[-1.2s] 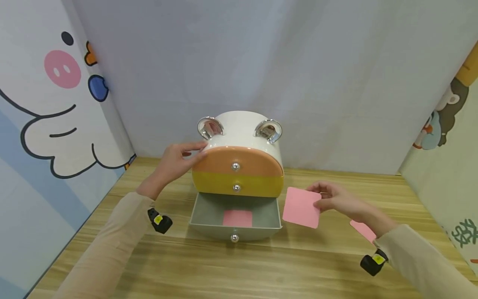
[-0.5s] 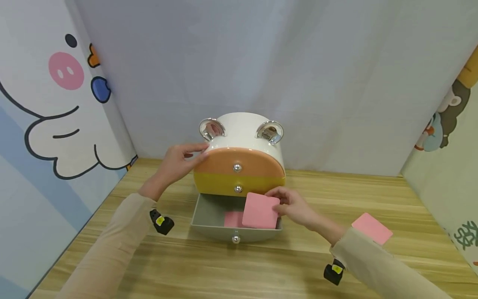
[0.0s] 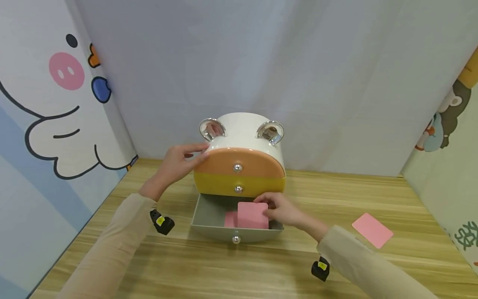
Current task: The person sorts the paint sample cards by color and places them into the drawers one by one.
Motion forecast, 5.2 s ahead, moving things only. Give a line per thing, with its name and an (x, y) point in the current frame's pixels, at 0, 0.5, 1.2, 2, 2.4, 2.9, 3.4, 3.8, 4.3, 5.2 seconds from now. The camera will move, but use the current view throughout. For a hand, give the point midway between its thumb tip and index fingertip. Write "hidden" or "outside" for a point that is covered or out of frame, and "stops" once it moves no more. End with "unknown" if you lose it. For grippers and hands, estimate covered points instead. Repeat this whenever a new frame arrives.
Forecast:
pink square paint sample card: (373, 230) (373, 230) (373, 230) (371, 230) (368, 230) (348, 219) (304, 206) (271, 204) (254, 213) (248, 219)
right hand: (254, 205) (265, 199) (346, 204) (363, 227) (366, 220) (349, 208) (306, 194) (277, 192) (259, 202) (256, 209)

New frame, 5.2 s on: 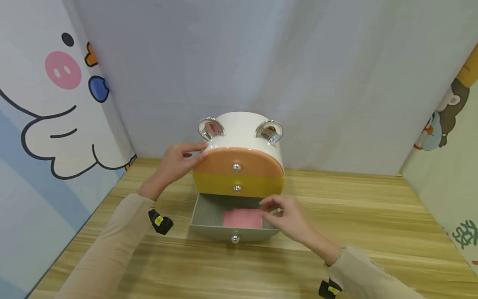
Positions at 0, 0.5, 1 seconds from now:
right hand: (255, 209) (240, 239) unknown

